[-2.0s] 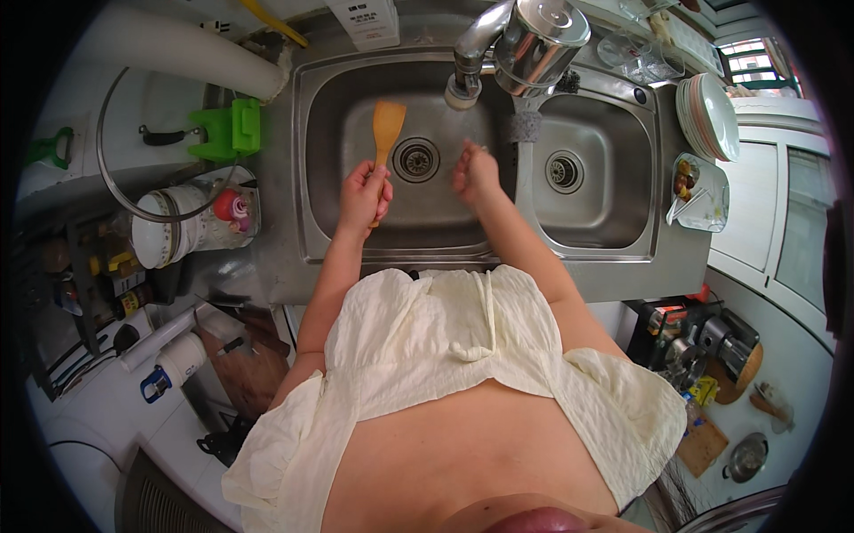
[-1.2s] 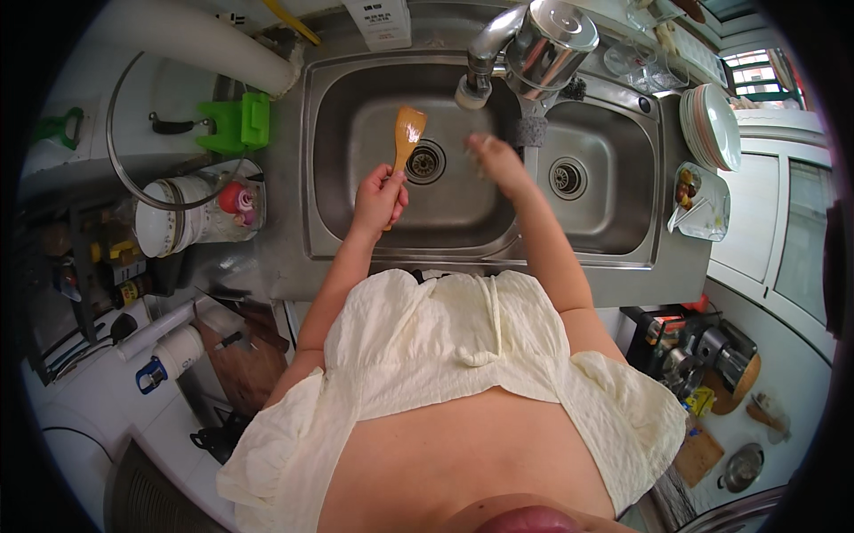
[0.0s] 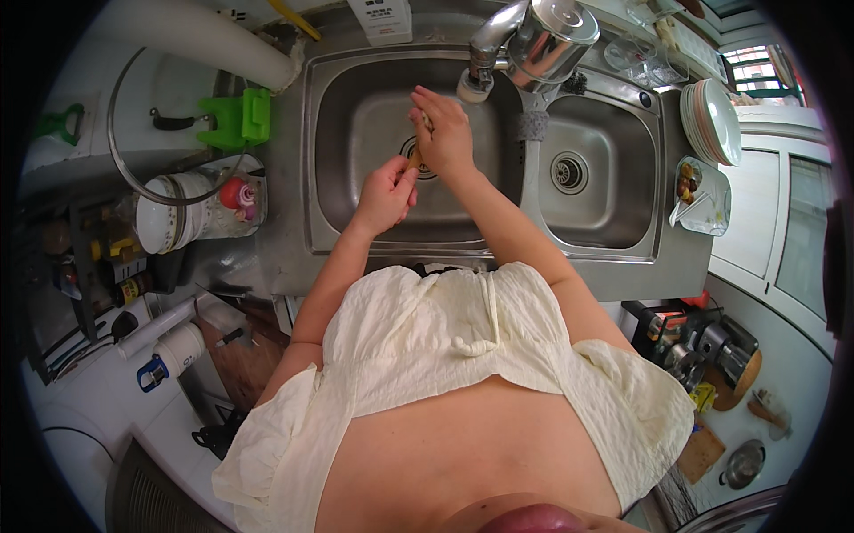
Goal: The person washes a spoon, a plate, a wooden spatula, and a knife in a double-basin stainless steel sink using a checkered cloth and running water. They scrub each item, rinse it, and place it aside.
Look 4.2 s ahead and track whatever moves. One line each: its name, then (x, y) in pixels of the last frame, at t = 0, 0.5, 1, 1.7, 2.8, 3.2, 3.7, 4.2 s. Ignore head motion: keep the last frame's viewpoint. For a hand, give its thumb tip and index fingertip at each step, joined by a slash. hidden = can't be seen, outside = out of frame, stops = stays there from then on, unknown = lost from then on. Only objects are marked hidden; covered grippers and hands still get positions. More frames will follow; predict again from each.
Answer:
wooden spatula: (414, 160) (427, 169) (431, 176) (418, 162) hidden hidden hidden hidden
checkered cloth: (426, 123) (456, 109) (443, 129) (463, 141) (470, 165) (478, 170) (468, 177) (465, 179)
left hand: (417, 172)/(420, 179) (428, 194)/(424, 188) (430, 181)/(446, 179) (404, 170)/(435, 171) unknown
right hand: (416, 115)/(416, 101) (447, 106)/(451, 117) (435, 117)/(433, 107) (467, 115)/(456, 121) (460, 156)/(457, 160) (468, 161)/(466, 166) (458, 169)/(456, 174) (457, 169)/(455, 175)

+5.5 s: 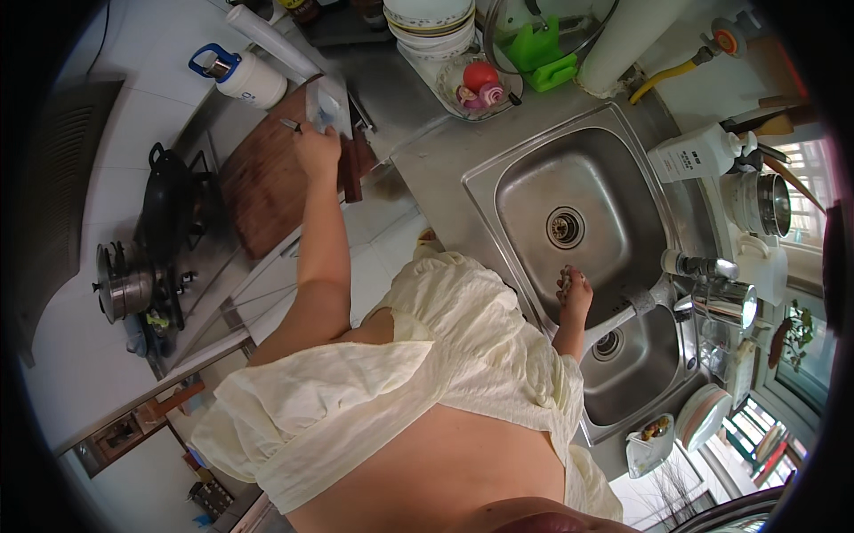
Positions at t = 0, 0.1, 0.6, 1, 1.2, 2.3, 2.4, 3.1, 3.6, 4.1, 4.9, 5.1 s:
checkered cloth: (564, 284) (565, 281) (564, 284) (571, 278) (588, 280) hidden hidden hidden (683, 314) (633, 307) (619, 255) (617, 259)
small black-handled knife: (294, 127) (294, 125) (297, 95) (536, 132) (592, 218) (608, 243) (615, 245) (626, 257) (633, 252) (640, 260) (615, 251) (615, 252)
left hand: (331, 127)/(312, 124) (325, 127)/(307, 125) (314, 124)/(307, 114) (486, 175)/(498, 154) (536, 226)/(553, 215) (586, 247)/(582, 249) (591, 250)/(589, 252) (603, 259)/(601, 261) (612, 257)/(611, 257) (636, 253)/(634, 256) (602, 254)/(592, 252) (598, 255)/(588, 252)
right hand: (573, 268)/(567, 266) (575, 269)/(569, 267) (573, 269)/(567, 268) (583, 264)/(576, 260) (605, 266)/(595, 256) (673, 294)/(682, 303) (676, 293)/(681, 304) (703, 290)/(693, 300) (683, 302)/(689, 309) (650, 302)/(647, 300) (623, 249)/(619, 243) (622, 250)/(617, 248)

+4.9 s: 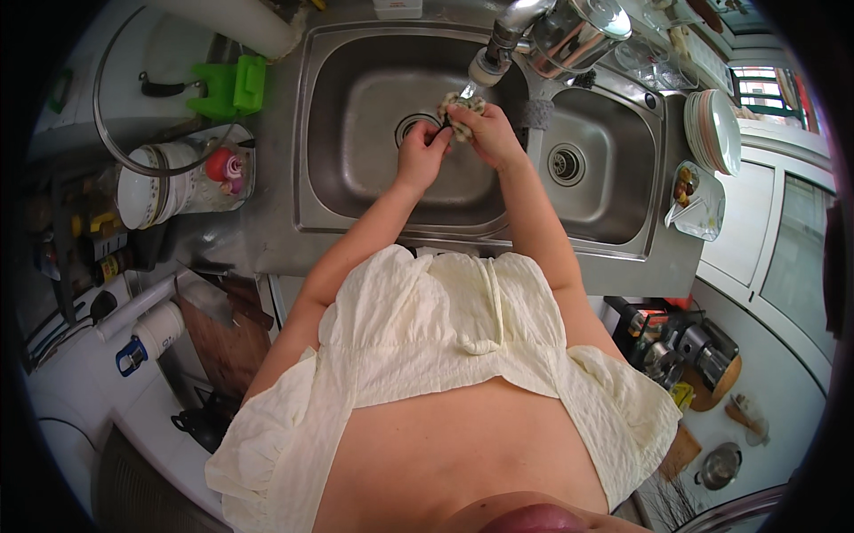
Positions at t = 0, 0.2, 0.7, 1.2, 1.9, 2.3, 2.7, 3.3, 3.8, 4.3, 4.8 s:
checkered cloth: (459, 116) (461, 120) (474, 105) (473, 98) (479, 101) (487, 102) (481, 107) (464, 121) (459, 121) (463, 114) (494, 94)
small black-handled knife: (450, 119) (452, 119) (450, 118) (451, 112) (451, 115) (452, 115) (439, 117) (447, 119) (443, 120) (445, 118) (433, 128)
left hand: (449, 131)/(443, 139) (449, 134)/(440, 142) (443, 134)/(434, 143) (444, 126)/(435, 136) (442, 127)/(433, 137) (441, 129)/(430, 140) (433, 130)/(426, 142) (444, 130)/(437, 139) (442, 130)/(434, 140) (442, 130)/(437, 141) (425, 142)/(417, 153)
right hand: (454, 108)/(448, 107) (453, 110)/(451, 113) (463, 89)/(460, 90) (467, 82)/(466, 80) (475, 88)/(472, 84) (482, 87)/(481, 84) (490, 86)/(482, 88) (460, 109)/(455, 105) (456, 107)/(451, 105) (462, 99)/(460, 95) (495, 72)/(490, 68)

